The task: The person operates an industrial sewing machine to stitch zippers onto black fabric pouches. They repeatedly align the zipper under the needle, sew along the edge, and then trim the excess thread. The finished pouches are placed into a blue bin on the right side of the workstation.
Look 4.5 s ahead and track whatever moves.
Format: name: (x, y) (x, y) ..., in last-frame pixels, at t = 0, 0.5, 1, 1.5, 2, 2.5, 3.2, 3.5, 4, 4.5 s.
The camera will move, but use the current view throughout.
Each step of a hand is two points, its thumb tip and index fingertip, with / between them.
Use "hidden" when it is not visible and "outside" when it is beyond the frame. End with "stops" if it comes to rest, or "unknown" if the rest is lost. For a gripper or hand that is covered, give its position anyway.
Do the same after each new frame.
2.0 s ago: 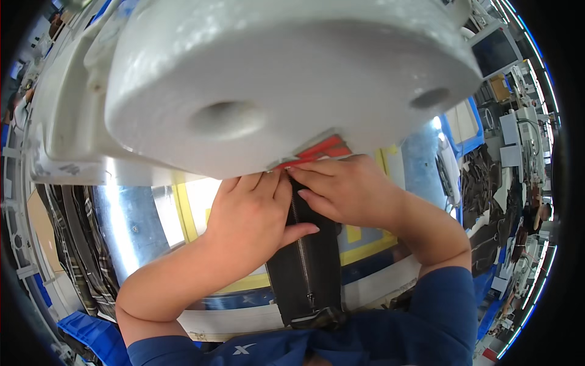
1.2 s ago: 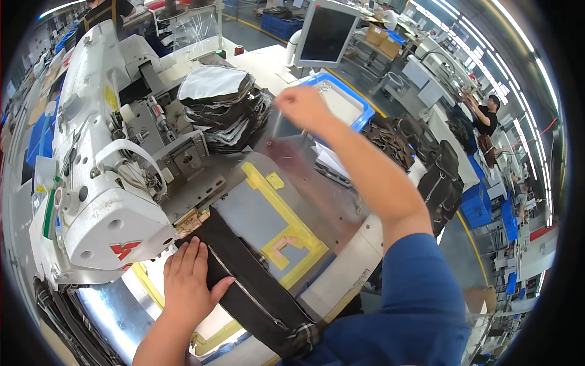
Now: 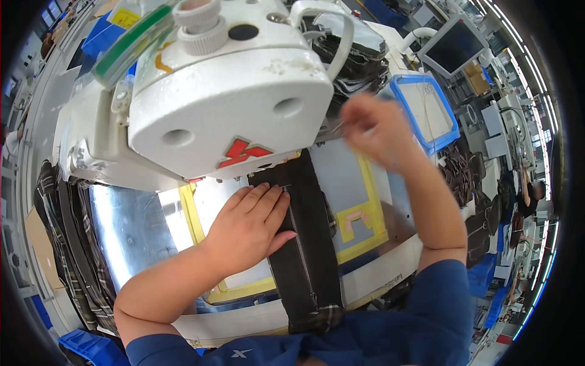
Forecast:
long black zippered fabric panel: (303, 240) (302, 242) (303, 244) (302, 245) (303, 245) (301, 245) (282, 244) (278, 248) (281, 251) (284, 259)
left hand: (288, 234)/(285, 197) (289, 236)/(283, 190) (289, 239)/(284, 188) (292, 238)/(282, 187) (287, 237)/(281, 187) (286, 228)/(276, 182) (274, 225)/(259, 185) (273, 223)/(256, 184) (278, 228)/(256, 184) (285, 244)/(254, 186)
right hand: (348, 130)/(345, 122) (293, 185)/(286, 181) (291, 177)/(297, 174) (302, 188)/(291, 171) (302, 192)/(291, 173) (299, 184)/(294, 176) (284, 188)/(280, 180) (281, 192)/(273, 180) (279, 201)/(272, 173) (274, 226)/(272, 176)

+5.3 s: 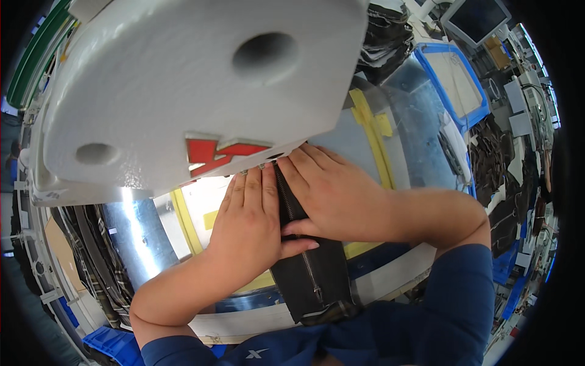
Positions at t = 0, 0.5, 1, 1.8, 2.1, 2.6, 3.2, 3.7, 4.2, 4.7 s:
long black zippered fabric panel: (305, 260) (306, 258) (306, 257) (307, 252) (299, 228) (292, 224) (313, 288) stops
small zippered pocket with pale lining: hidden hidden hidden hidden (71, 151) (73, 144) (271, 256) (299, 245) stops
left hand: (310, 245)/(264, 168) (307, 245)/(265, 171) (307, 245)/(266, 169) (306, 243)/(268, 165) (263, 227)/(230, 175) (83, 167)/(79, 167) (237, 249)/(237, 238) (267, 204)/(258, 204) (269, 210)/(268, 204) (272, 211)/(271, 205)

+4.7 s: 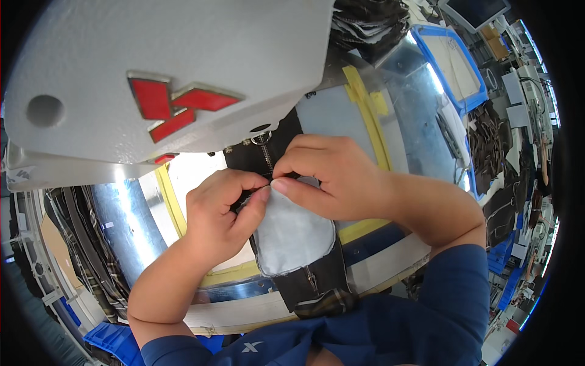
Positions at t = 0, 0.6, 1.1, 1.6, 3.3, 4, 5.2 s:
small zippered pocket with pale lining: (292, 229) (277, 208) (273, 186) (271, 183) (281, 175) (279, 175) (271, 167)
left hand: (262, 194)/(261, 187) (238, 163)/(228, 159) (227, 150)/(225, 135) (220, 145)/(216, 132) (224, 153)/(224, 137) (235, 136)/(234, 124) (257, 216)/(269, 172)
right hand: (284, 185)/(281, 177) (274, 155)/(280, 149) (270, 125)/(286, 122) (270, 122)/(280, 117) (277, 114)/(290, 112) (282, 117)/(292, 115) (270, 116)/(280, 117)

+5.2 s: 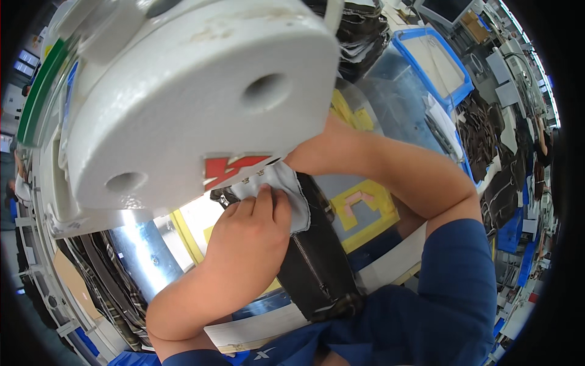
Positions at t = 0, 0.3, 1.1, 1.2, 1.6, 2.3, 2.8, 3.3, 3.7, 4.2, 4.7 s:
long black zippered fabric panel: (306, 247) (306, 247) (306, 247) (306, 247) (306, 247) (306, 247) (340, 271) (282, 320) (397, 358) outside (306, 263)
small zippered pocket with pale lining: (279, 190) (275, 186) (270, 188) (269, 188) (274, 187) (280, 171) (281, 195) (180, 307) outside outside (339, 336)
small metal D-ring: hidden hidden hidden hidden hidden hidden hidden hidden outside outside (327, 311)
left hand: (271, 235)/(277, 194) (272, 230)/(273, 193) (270, 238)/(273, 196) (274, 239)/(274, 198) (303, 241)/(305, 193) (298, 218)/(311, 180) (263, 217)/(254, 217) (209, 292)/(162, 262) outside unknown
right hand: (271, 143)/(280, 141) (281, 143)/(286, 138) (276, 147)/(263, 136) (273, 151)/(260, 137) (286, 138)/(271, 123) (294, 137)/(299, 132) (322, 136)/(316, 126) (341, 303)/(344, 287) (432, 288)/(361, 236) (339, 333)/(304, 316) (323, 263)/(301, 223)

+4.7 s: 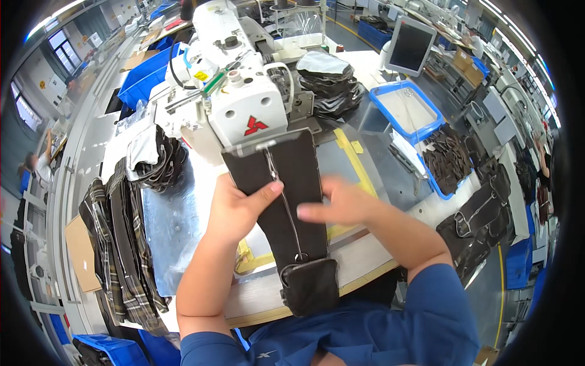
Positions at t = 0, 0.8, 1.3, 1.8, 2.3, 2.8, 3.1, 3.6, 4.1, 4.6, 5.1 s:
long black zippered fabric panel: (285, 201) (310, 219) (307, 224) (301, 212) (301, 209) (303, 216) (293, 217) (289, 207) (285, 218) (297, 239) (283, 224)
small zippered pocket with pale lining: (310, 286) (331, 275) (327, 280) (325, 277) (326, 275) (329, 276) (325, 279) (320, 275) stops
small metal D-ring: (301, 258) (318, 253) (313, 258) (312, 256) (313, 255) (311, 255) (310, 255) (308, 255) (309, 253) (306, 253) hidden
left hand: (278, 185)/(276, 169) (298, 225)/(300, 204) (295, 230)/(288, 210) (291, 237)/(303, 228) (293, 235)/(305, 228) (293, 246)/(303, 237) (291, 247)/(303, 246) (285, 236)/(293, 237) (279, 250)/(297, 251) (281, 254)/(288, 237) (287, 250)/(294, 247)
right hand: (298, 215)/(288, 195) (332, 213)/(307, 194) (302, 218)/(287, 182) (300, 215)/(285, 197) (304, 219)/(285, 195) (307, 229)/(284, 207) (300, 228)/(279, 207) (302, 216)/(286, 173) (310, 217)/(310, 207) (323, 230)/(304, 219) (311, 232)/(305, 226)

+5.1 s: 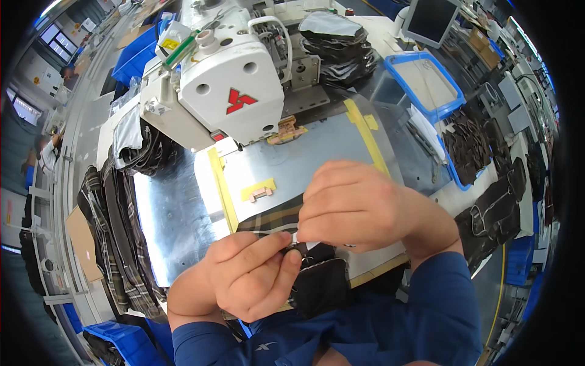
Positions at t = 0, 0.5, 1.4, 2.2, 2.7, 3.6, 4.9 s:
long black zippered fabric panel: (279, 224) (279, 242) (284, 228) (288, 224) (298, 238) (297, 242) (314, 208)
small zippered pocket with pale lining: (321, 287) (319, 289) (313, 293) (316, 292) (315, 288) (309, 294) (334, 278)
small metal D-ring: hidden hidden hidden hidden (305, 263) (300, 270) (327, 261)
left hand: (283, 254)/(292, 254) (266, 277)/(250, 249) (266, 254)/(274, 242) (280, 253)/(281, 253) (297, 226)/(288, 200) (304, 201)/(300, 188) (311, 207)/(290, 154)
right hand: (313, 237)/(305, 231) (318, 251)/(310, 242) (318, 259)/(307, 248) (317, 258)/(307, 252) (302, 214)/(301, 200) (309, 203)/(303, 186) (304, 148)/(312, 137)

